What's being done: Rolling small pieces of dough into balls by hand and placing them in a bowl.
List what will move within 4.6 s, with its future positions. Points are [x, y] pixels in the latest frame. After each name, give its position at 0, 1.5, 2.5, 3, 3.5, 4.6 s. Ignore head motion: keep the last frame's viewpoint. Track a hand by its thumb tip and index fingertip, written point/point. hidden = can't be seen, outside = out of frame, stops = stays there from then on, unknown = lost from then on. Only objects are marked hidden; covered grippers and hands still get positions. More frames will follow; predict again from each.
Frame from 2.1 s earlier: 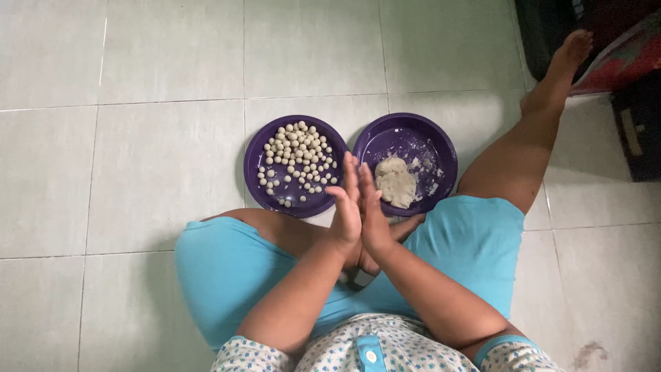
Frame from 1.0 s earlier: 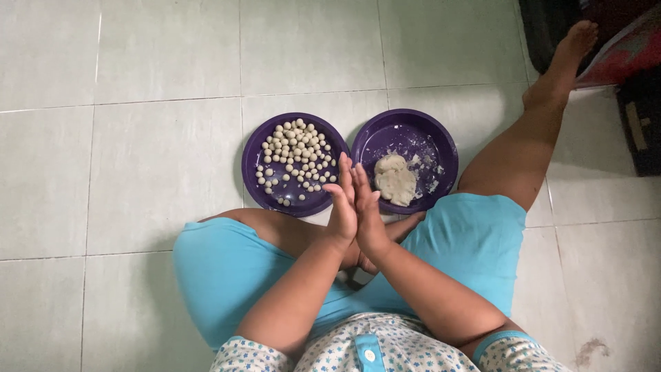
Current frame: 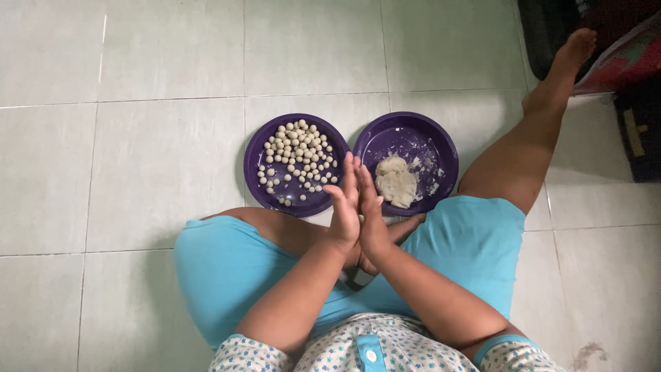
small dough ball: [362, 218] [356, 215] [360, 196] [364, 197] [346, 197] hidden
left hand: [323, 190]/[350, 156] [312, 185]/[334, 154] [320, 189]/[357, 156] [324, 216]/[346, 153] [288, 179]/[349, 142] [330, 196]/[350, 157]
right hand: [387, 190]/[363, 158] [384, 194]/[360, 164] [370, 209]/[355, 158] [366, 222]/[349, 164] [417, 177]/[401, 143] [393, 179]/[377, 151]

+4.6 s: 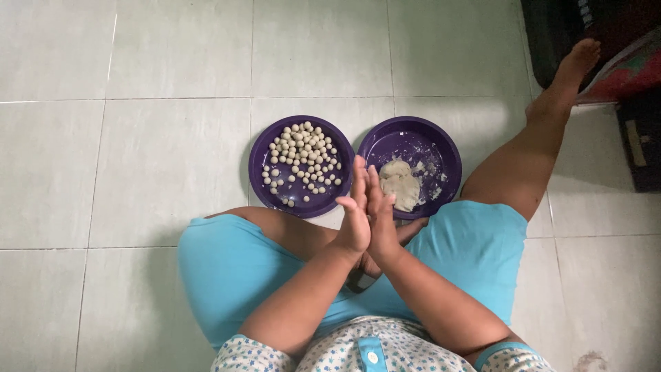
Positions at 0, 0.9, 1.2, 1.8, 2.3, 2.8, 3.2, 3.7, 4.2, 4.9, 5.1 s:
left hand: [337, 199]/[357, 161] [347, 199]/[368, 162] [351, 201]/[365, 167] [358, 201]/[371, 168] [356, 201]/[365, 172] [348, 203]/[362, 171] [340, 201]/[358, 169] [333, 199]/[356, 166] [341, 198]/[359, 169] [329, 191]/[341, 163] [332, 192]/[352, 164]
right hand: [400, 184]/[384, 156] [388, 185]/[377, 162] [392, 179]/[381, 158] [385, 181]/[377, 162] [377, 184]/[372, 166] [372, 184]/[369, 168] [372, 186]/[370, 171] [366, 187]/[367, 174] [365, 189]/[367, 177] [354, 195]/[358, 185] [357, 191]/[361, 182]

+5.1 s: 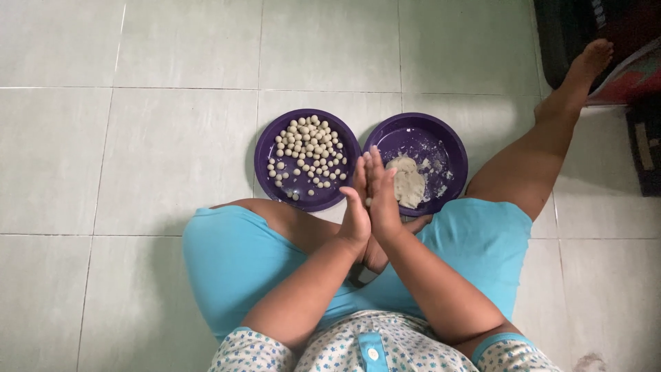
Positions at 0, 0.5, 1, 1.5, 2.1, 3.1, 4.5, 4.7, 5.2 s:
left hand: [340, 184]/[360, 157] [333, 183]/[362, 160] [325, 186]/[333, 182] [381, 192]/[379, 188] [406, 203]/[400, 198] [405, 214]/[403, 196] stops
right hand: [364, 185]/[368, 175] [363, 186]/[368, 178] [346, 183]/[352, 175] [394, 175]/[400, 170] [432, 177]/[429, 181] [422, 174]/[422, 171] [422, 191]/[424, 194] [423, 194]/[424, 199] [426, 187]/[428, 189]

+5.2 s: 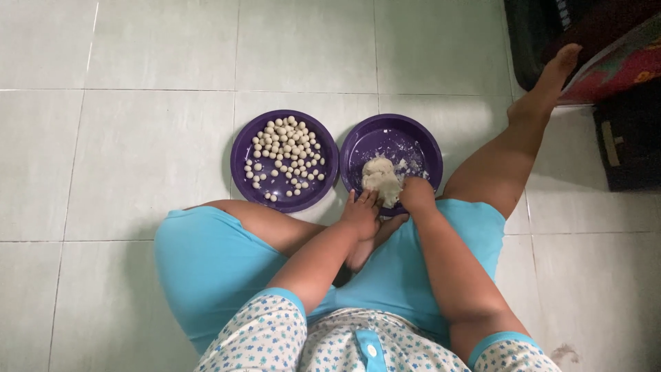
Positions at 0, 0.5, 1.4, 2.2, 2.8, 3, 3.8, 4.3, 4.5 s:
small dough ball: hidden hidden hidden [339, 188] hidden hidden hidden hidden [355, 197]
left hand: [378, 219]/[380, 201] [382, 220]/[381, 202] [380, 221]/[378, 203] [306, 148]/[358, 137] [326, 168]/[351, 134] [342, 169]/[351, 143] [308, 153]/[335, 116] [338, 155]/[345, 126] [344, 157]/[345, 131]
right hand: [403, 191]/[405, 192] [402, 193]/[404, 194] [396, 190]/[396, 194] [341, 192]/[345, 183] [387, 153]/[376, 129] [400, 148]/[389, 118] [370, 172]/[365, 142] [379, 173]/[367, 139] [396, 162]/[370, 126]

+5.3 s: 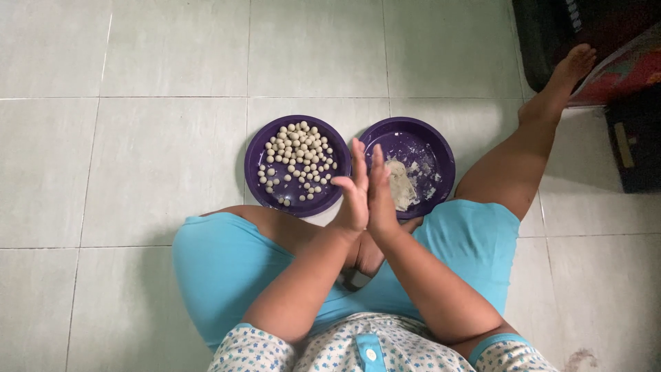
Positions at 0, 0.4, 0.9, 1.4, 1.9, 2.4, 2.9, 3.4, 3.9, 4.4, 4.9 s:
small dough ball: [373, 208] [373, 211] [370, 216] [374, 215] [369, 219] [367, 220] [370, 220] [369, 219] [369, 217] [368, 215] [372, 208]
left hand: [337, 179]/[358, 143] [343, 188]/[366, 148] [336, 188]/[364, 150] [357, 187]/[360, 153] [332, 187]/[358, 149] [329, 190]/[358, 150] [336, 190]/[360, 152] [326, 185]/[367, 152] [328, 180]/[355, 147] [328, 183]/[355, 144] [327, 191]/[361, 142]
right hand: [400, 174]/[387, 138] [399, 167]/[389, 136] [392, 175]/[389, 150] [396, 173]/[394, 146] [392, 181]/[386, 154] [385, 189]/[382, 160] unknown

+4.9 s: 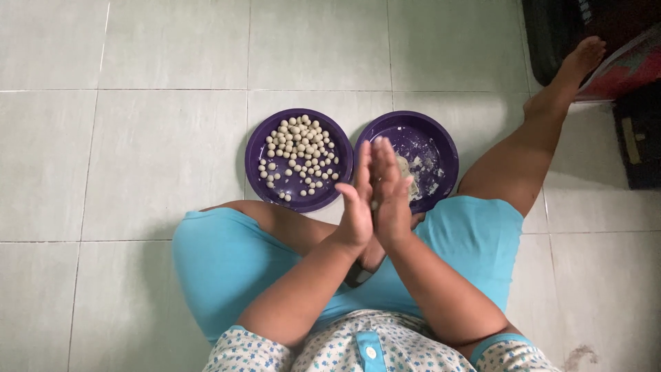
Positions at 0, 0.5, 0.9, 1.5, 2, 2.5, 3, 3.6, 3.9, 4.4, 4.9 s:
left hand: [328, 187]/[363, 137] [336, 193]/[367, 149] [334, 191]/[361, 147] [345, 195]/[369, 153] [337, 198]/[374, 149] [335, 197]/[368, 150] [329, 195]/[360, 150] [324, 189]/[352, 147] [331, 193]/[357, 152] [333, 180]/[345, 152] [350, 185]/[346, 161]
right hand: [415, 180]/[383, 141] [413, 174]/[384, 139] [404, 188]/[379, 155] [400, 180]/[382, 149] [414, 183]/[387, 142] [406, 177]/[385, 143] [399, 175]/[380, 146] [393, 190]/[371, 159] [408, 175]/[379, 150] [370, 167]/[344, 170] [343, 187]/[342, 177]

